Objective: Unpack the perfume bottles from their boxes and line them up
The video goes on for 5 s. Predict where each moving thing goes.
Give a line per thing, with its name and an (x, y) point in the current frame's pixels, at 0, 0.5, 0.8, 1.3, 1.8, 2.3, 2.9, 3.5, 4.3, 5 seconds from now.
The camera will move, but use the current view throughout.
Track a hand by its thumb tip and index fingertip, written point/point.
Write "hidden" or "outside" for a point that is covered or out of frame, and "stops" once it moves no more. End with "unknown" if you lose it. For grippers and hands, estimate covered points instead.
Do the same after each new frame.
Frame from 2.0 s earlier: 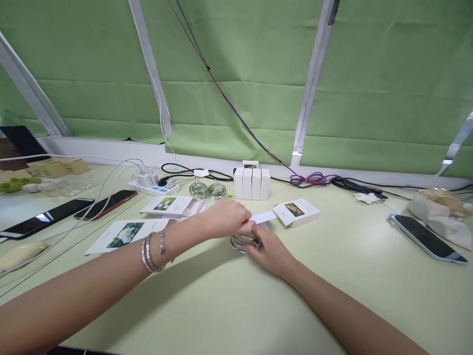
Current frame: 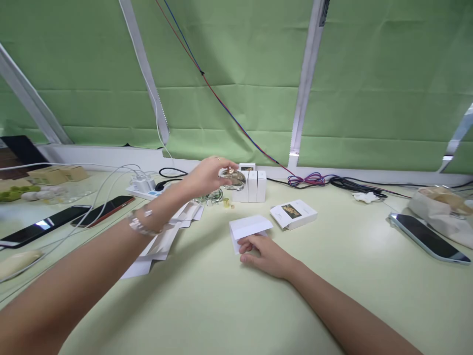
amber round perfume bottle: (234, 179) (235, 195) (236, 198) stops
white cardboard insert: (249, 229) (249, 229) (249, 229) (249, 229) (249, 229) (225, 231) (219, 223) (211, 225) stops
perfume box with orange flower picture: (293, 214) (293, 214) (293, 214) (293, 214) (293, 214) (284, 215) (287, 215) (261, 235) (256, 277) (245, 289)
left hand: (231, 184)/(237, 169) (233, 196)/(238, 175) (232, 198)/(235, 174) (231, 211)/(227, 204) (245, 215)/(243, 215) (214, 234)/(219, 240) (213, 229)/(221, 228) (246, 258)/(252, 245) (247, 264)/(250, 252) (251, 281)/(254, 253)
right hand: (241, 259)/(238, 247) (242, 255)/(239, 248) (243, 256)/(239, 250) (243, 255)/(239, 251) (242, 261)/(238, 258) (287, 212)/(283, 208) (292, 213)/(299, 207) (278, 233)/(276, 230) (273, 279)/(269, 258) (252, 263)/(249, 241)

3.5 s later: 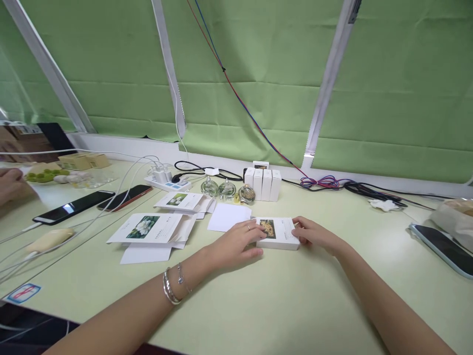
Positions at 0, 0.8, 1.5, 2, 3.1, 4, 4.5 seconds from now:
perfume box with orange flower picture: (276, 232) (271, 272) (260, 281) (267, 271) (265, 269) (277, 283) (269, 319)
left hand: (262, 252)/(268, 241) (264, 258)/(265, 247) (269, 275)/(270, 249) (245, 289)/(259, 254) (254, 254)/(249, 255) (253, 256)/(263, 253) (257, 346)/(288, 321)
right hand: (294, 231)/(290, 228) (290, 275)/(284, 255) (270, 257)/(265, 236) (276, 245)/(279, 248) (278, 229)/(273, 237) (293, 256)/(281, 249) (289, 241)/(287, 242)

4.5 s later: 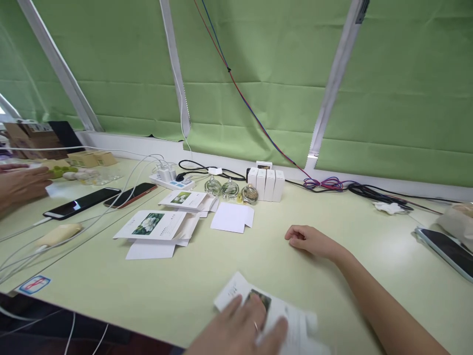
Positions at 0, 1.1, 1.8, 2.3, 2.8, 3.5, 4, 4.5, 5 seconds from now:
perfume box with orange flower picture: (272, 318) (234, 213) stops
perfume box with white flower picture: (252, 177) (253, 175) (285, 221) (279, 246) (277, 242) (276, 253) (279, 255) (277, 258) (283, 253)
left hand: (259, 344)/(290, 321) (253, 179)/(259, 164) (298, 231)/(282, 187) (273, 235)/(260, 228) (272, 237)/(265, 210) (272, 229)/(274, 235) (274, 241)/(266, 230) (276, 253)/(267, 230) (275, 263)/(269, 243)
right hand: (291, 241)/(289, 242) (293, 235)/(288, 237) (279, 241)/(296, 215) (286, 242)/(296, 232) (284, 246)/(298, 218) (293, 282)/(306, 240) (269, 298)/(266, 228) (283, 290)/(269, 233) (290, 285)/(277, 230)

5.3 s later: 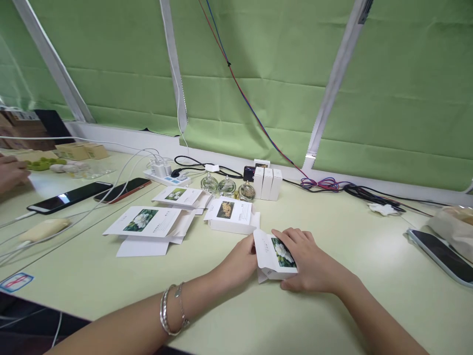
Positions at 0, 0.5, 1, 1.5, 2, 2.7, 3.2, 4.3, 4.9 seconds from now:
perfume box with white flower picture: (277, 254) (288, 254) (304, 253) stops
clear round perfume bottle: hidden (269, 263) (241, 267) (242, 272) (242, 274) (244, 276) (242, 269) stops
silver bottle cap: hidden (261, 262) (225, 250) (233, 166) (246, 187) (257, 204) stops
left hand: (273, 258)/(278, 246) (263, 269)/(263, 266) (234, 257)/(230, 254) (245, 175)/(238, 177) (266, 198)/(264, 202) (262, 250)/(240, 258) (266, 198)/(271, 197) (288, 209)/(286, 203) (270, 202)/(273, 205)
right hand: (285, 284)/(272, 232) (302, 284)/(283, 239) (255, 283)/(258, 234) (240, 281)/(239, 265) (240, 284)/(240, 266) (243, 280)/(240, 268) (242, 282)/(240, 264) stops

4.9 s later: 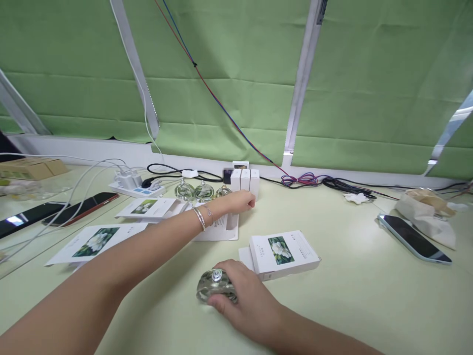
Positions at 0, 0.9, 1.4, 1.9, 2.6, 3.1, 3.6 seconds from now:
perfume box with white flower picture: (283, 253) (283, 253) (283, 253) (283, 253) (277, 259) (281, 274) (291, 281)
clear round perfume bottle: (216, 287) (258, 203) (245, 202) stops
white cardboard insert: hidden hidden hidden hidden hidden (232, 278) (183, 280)
left hand: (248, 206)/(252, 208) (220, 212)/(225, 215) (213, 222)/(221, 223) (208, 217)/(214, 218) (244, 284)/(253, 284) (211, 296)/(196, 306) (192, 334)/(202, 278)
right hand: (212, 301)/(210, 279) (256, 204)/(257, 198) (245, 223)/(244, 217) (247, 215)/(243, 217) (274, 289)/(268, 243) (277, 311)/(276, 257) (294, 317)/(288, 259)

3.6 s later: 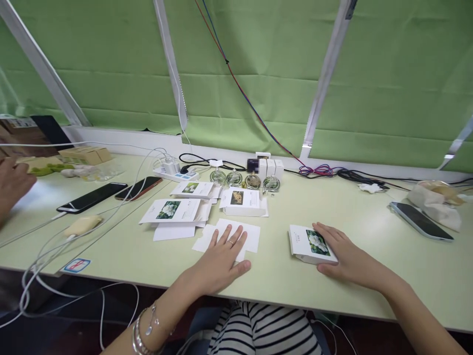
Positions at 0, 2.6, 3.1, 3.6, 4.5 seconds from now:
perfume box with white flower picture: (313, 245) (228, 246) (227, 244) (227, 228) (227, 228)
white cardboard insert: (233, 237) (255, 234) stops
perfume box with pink flower picture: (262, 168) (262, 168) (262, 168) (263, 165) (295, 215)
left hand: (252, 263)/(249, 235) (243, 255)/(239, 235) (241, 249)/(236, 229) (265, 169)/(267, 150) (309, 218)/(287, 190)

